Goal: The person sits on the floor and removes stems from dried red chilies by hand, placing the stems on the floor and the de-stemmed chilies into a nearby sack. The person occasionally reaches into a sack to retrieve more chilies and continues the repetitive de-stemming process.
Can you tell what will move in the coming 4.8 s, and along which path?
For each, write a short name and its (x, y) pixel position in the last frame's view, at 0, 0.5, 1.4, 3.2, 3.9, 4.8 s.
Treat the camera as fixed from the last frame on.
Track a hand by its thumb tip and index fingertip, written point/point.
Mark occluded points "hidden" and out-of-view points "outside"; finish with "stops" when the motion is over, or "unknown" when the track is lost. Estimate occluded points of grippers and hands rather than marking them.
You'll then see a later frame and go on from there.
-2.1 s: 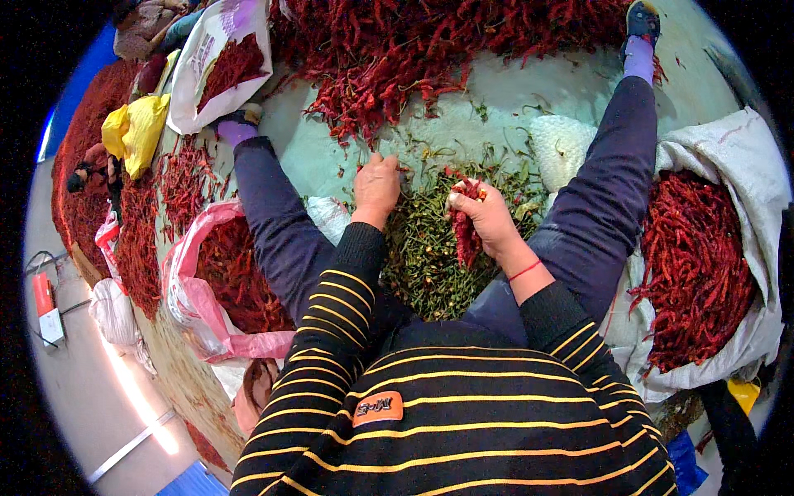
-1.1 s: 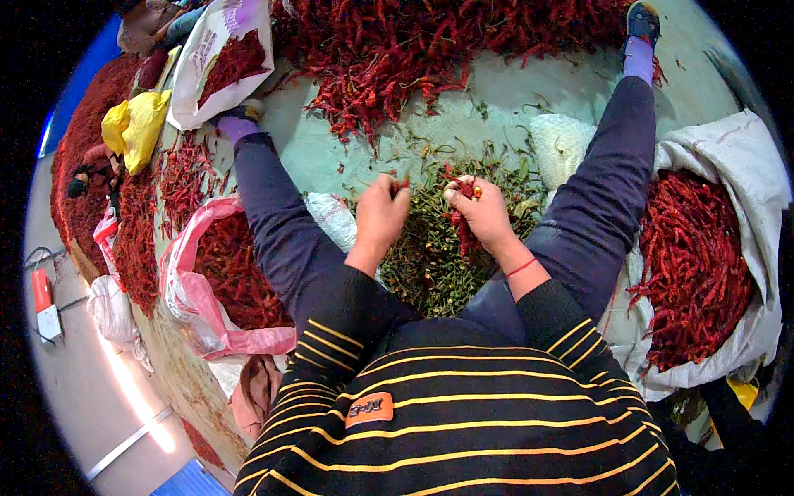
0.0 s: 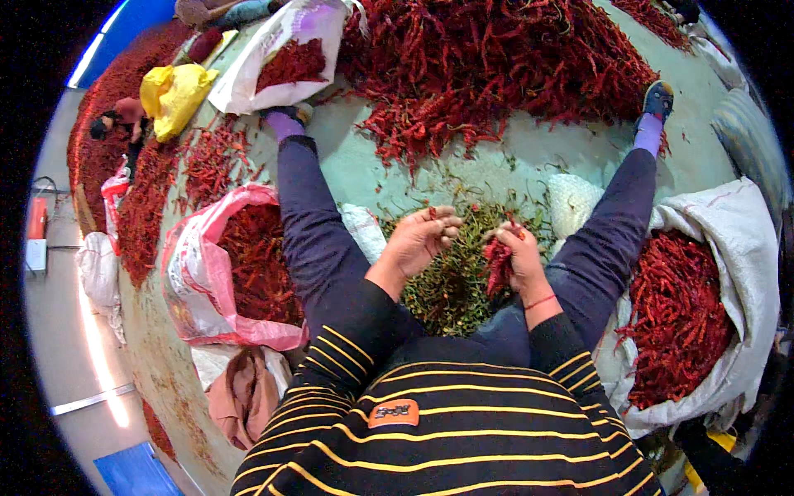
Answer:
bunch of dried red chilies: (499, 260) (474, 243) (462, 231) hidden hidden hidden
white sack with purple print: (284, 60) (284, 60) (282, 58) (266, 67) (312, 60) (312, 60)
left hand: (444, 221)/(452, 211) (445, 213)/(440, 188) (266, 113)/(271, 110) (256, 155)/(257, 146) (342, 169)/(345, 171) (423, 266)/(421, 263)
right hand: (500, 231)/(501, 232) (465, 213)/(467, 218) (455, 231)/(462, 226) (292, 72)/(293, 76) (504, 252)/(501, 259) (492, 253)/(488, 255)

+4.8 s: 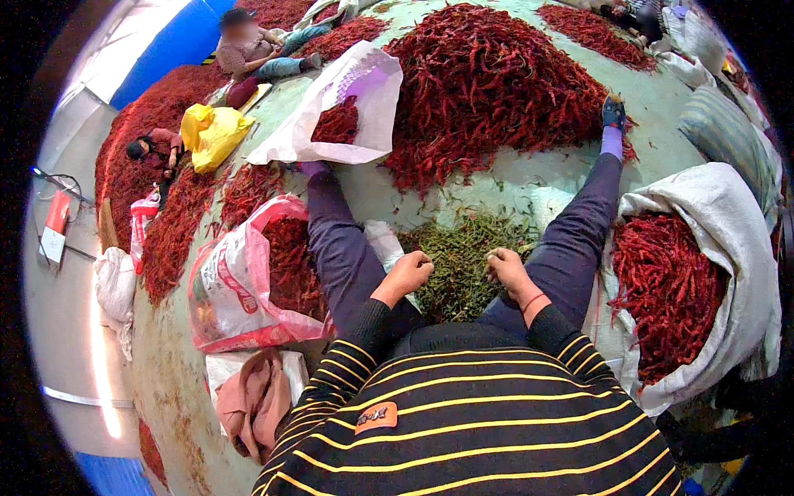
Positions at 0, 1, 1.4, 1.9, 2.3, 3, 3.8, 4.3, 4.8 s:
folded white woven sack: (385, 246) (385, 246) (385, 246) (385, 246) (393, 242) (382, 243) (384, 233) (385, 222) (385, 222)
left hand: (432, 265)/(430, 266) (317, 231)/(318, 232) (349, 304)/(346, 302) (343, 309)/(339, 306) (343, 319)/(338, 316) (353, 399)/(346, 396) (352, 353)/(345, 351) (350, 347)/(343, 345) (358, 351)/(351, 349)
right hand: (489, 256)/(486, 259) (491, 254)/(487, 257) (493, 253)/(489, 259) (480, 259)/(475, 263) (398, 239)/(400, 233) (389, 252)/(390, 244) (383, 249)/(383, 244) (392, 233)/(395, 219) (399, 258)/(399, 229)

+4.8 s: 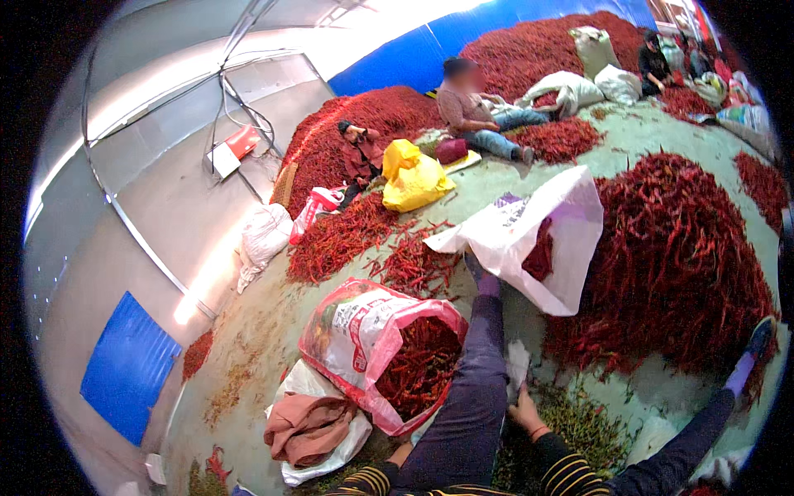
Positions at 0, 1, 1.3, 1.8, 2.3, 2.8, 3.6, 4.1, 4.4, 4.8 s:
left hand: (419, 450)/(415, 444) (435, 416)/(428, 406) (422, 387)/(419, 392) (409, 395)/(405, 397) (427, 354)/(428, 344) (401, 342)/(399, 328) (416, 345)/(410, 340) (420, 379)/(416, 362) (403, 354)/(399, 343) (389, 350)/(380, 331)
right hand: (507, 405)/(525, 379) (557, 439)/(558, 435) (512, 429)/(513, 424) (430, 371)/(431, 370) (430, 380)/(433, 373) (425, 374)/(428, 369) (434, 376)/(438, 373) (432, 374)/(433, 374) (416, 352)/(412, 360) (420, 376)/(427, 375)

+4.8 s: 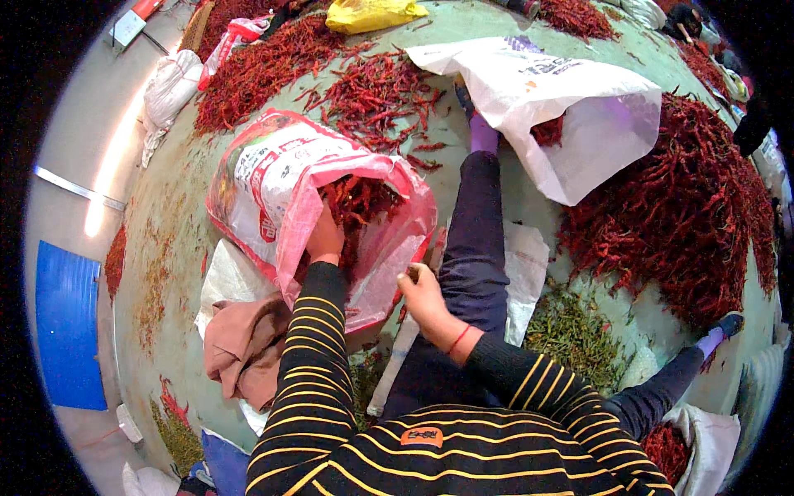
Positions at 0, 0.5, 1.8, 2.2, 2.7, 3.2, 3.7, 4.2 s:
pink and white printed sack: (320, 213) (316, 210) (319, 226) (336, 223) (329, 234) (327, 221) (324, 225) (353, 233)
left hand: (338, 224)/(324, 198) (360, 231)/(345, 205) (342, 213)/(335, 205) (357, 204)/(352, 198) (396, 333)/(393, 336) (401, 278)/(393, 268) (423, 258)/(417, 257) (507, 279)/(509, 265)
right hand: (401, 272)/(408, 267) (400, 252)/(393, 254) (389, 229)/(386, 219) (481, 255)/(481, 246) (522, 358)/(518, 354) (530, 362)/(527, 359) (548, 374)/(546, 368) (602, 353)/(604, 346)

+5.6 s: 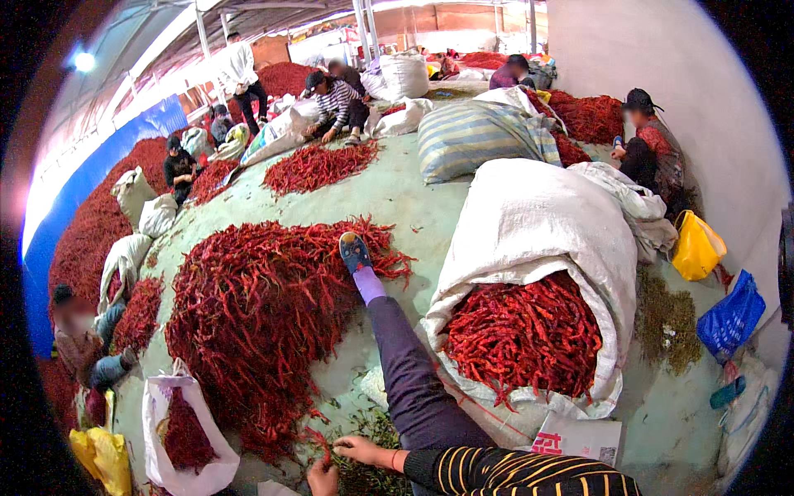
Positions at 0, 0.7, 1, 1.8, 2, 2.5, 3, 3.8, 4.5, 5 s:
small handful of dried red chilies: (319, 443) (363, 466) (367, 465) (361, 460) (359, 454) (365, 445) (367, 442) (371, 438) (368, 442) (363, 444)
left hand: (335, 468)/(330, 464) (373, 482)/(366, 478) (378, 485)/(373, 484) (363, 479)/(359, 484) (361, 473)/(355, 476) (366, 467)/(365, 473) (323, 477)/(318, 481) (321, 451)/(321, 449) (331, 463)/(334, 463) (367, 472)/(366, 471)
right hand: (336, 449)/(334, 449) (359, 460)/(356, 461) (363, 454)/(362, 458) (361, 457)/(361, 459) (360, 451)/(359, 454) (365, 442)/(362, 443) (365, 438)/(363, 437) (359, 445)/(356, 450) stops

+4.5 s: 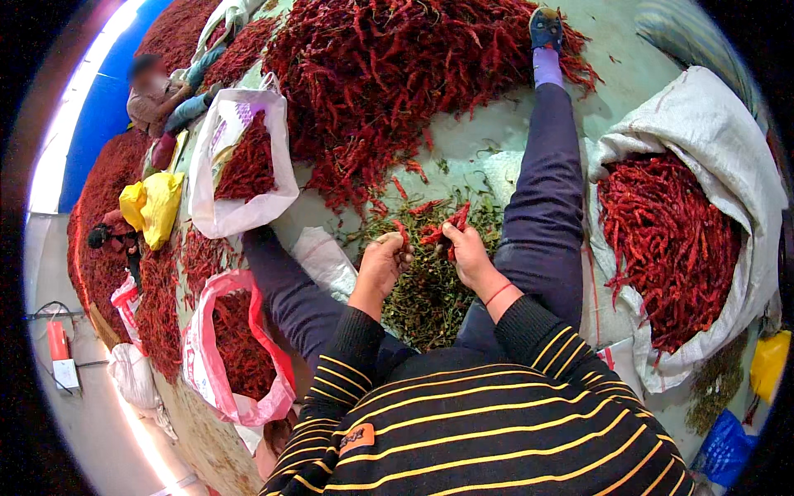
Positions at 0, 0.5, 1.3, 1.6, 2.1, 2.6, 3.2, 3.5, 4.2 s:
small handful of dried red chilies: (457, 231) (448, 229) (447, 229) (442, 236) (450, 230) (425, 244) (432, 241) (450, 230) (447, 232)
left hand: (400, 234)/(404, 236) (433, 263)/(431, 262) (416, 248)/(420, 231) (432, 256)/(430, 230) (420, 244)/(417, 239) (411, 247)/(412, 251) (411, 244)/(415, 252) (420, 238)/(414, 239) (428, 253)/(424, 250)
right hand: (446, 224)/(440, 227) (442, 229)/(437, 232) (432, 235)/(432, 237) (428, 245)/(428, 248) (434, 232)/(432, 232) (420, 254)/(421, 250) (423, 256)/(422, 259) (446, 236)/(448, 240) (435, 239)/(440, 245)

